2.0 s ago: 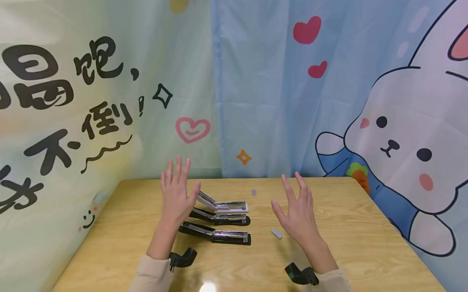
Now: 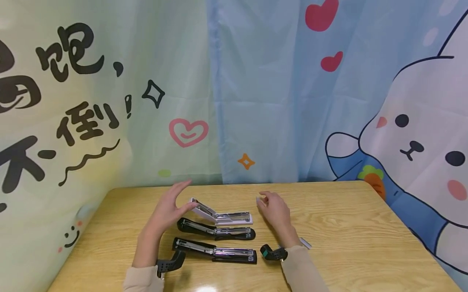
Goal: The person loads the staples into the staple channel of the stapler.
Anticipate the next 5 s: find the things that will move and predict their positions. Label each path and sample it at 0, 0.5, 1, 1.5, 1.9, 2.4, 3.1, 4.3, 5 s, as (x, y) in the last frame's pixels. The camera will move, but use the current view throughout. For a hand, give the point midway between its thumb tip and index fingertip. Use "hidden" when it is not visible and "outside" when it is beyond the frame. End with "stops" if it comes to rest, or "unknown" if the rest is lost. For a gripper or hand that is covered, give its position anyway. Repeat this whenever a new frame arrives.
short strip of staples: (258, 200) (258, 200) (259, 200) (257, 201) (256, 203) (253, 204) (257, 207) (259, 210) (263, 209)
left hand: (202, 190) (203, 195) stops
right hand: (263, 195) (261, 198) (261, 198) (262, 199) (262, 199) (258, 203) (260, 206) (261, 207) (267, 207)

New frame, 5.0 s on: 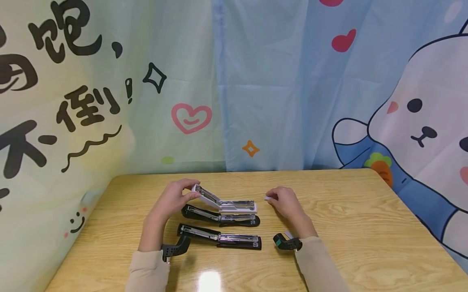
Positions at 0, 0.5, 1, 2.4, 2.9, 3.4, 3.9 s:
short strip of staples: (268, 198) (265, 198) (255, 197) (244, 202) stops
right hand: (271, 196) (269, 196) (259, 195) (249, 200) stops

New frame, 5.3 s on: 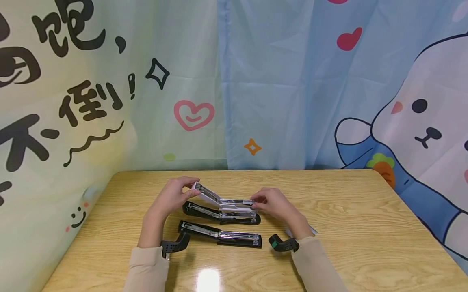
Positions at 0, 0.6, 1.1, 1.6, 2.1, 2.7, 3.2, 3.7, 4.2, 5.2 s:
white stapler: (224, 204) (226, 204) (228, 204) (231, 203) (233, 203) (236, 201) (238, 200) (241, 201) stops
left hand: (208, 185) (210, 183) (215, 182) (223, 180) (230, 180) (237, 183) (244, 188) (251, 196) (251, 197) (252, 200)

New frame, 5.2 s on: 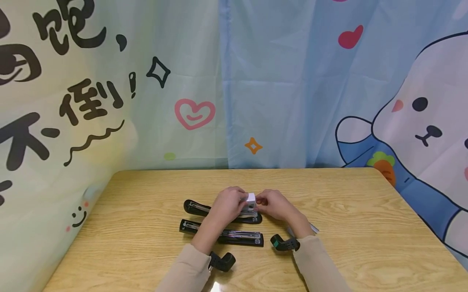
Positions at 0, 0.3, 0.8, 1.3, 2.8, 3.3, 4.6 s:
black stapler with rounded ends: (235, 218) (235, 218) (235, 218) (235, 218) (235, 218) (235, 218) (220, 219)
left hand: (253, 199) (254, 199) (253, 197) (238, 186) (216, 190) (211, 196) (205, 204)
right hand: (258, 204) (259, 204) (258, 203) (261, 202) (298, 205) (308, 209) (314, 222)

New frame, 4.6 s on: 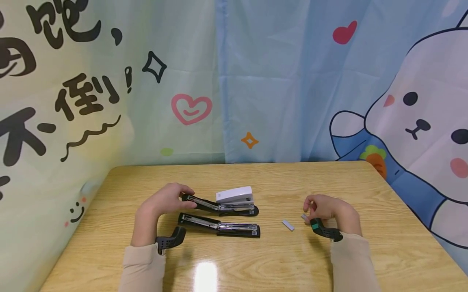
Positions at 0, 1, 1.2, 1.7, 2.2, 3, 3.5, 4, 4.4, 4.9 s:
long strip of staples: (305, 217) (296, 210) (288, 208) (278, 205) (274, 201) (268, 203) (267, 200) (265, 202) (263, 201) (259, 200)
right hand: (308, 215) (298, 209) (291, 207) (281, 204) (275, 202) (274, 201) (272, 199) (269, 200) (268, 200) (265, 200)

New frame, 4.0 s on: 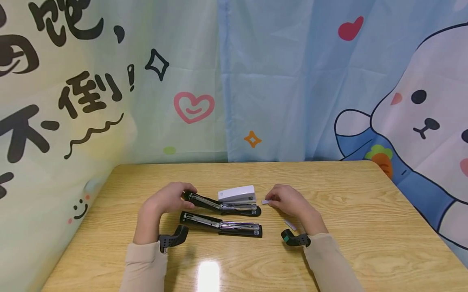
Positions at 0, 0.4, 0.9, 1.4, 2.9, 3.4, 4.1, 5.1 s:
long strip of staples: (268, 202) (266, 201) (261, 199) (254, 202) (244, 205) (245, 205) stops
right hand: (272, 199) (271, 199) (267, 200) (260, 202) (250, 205) (252, 205) stops

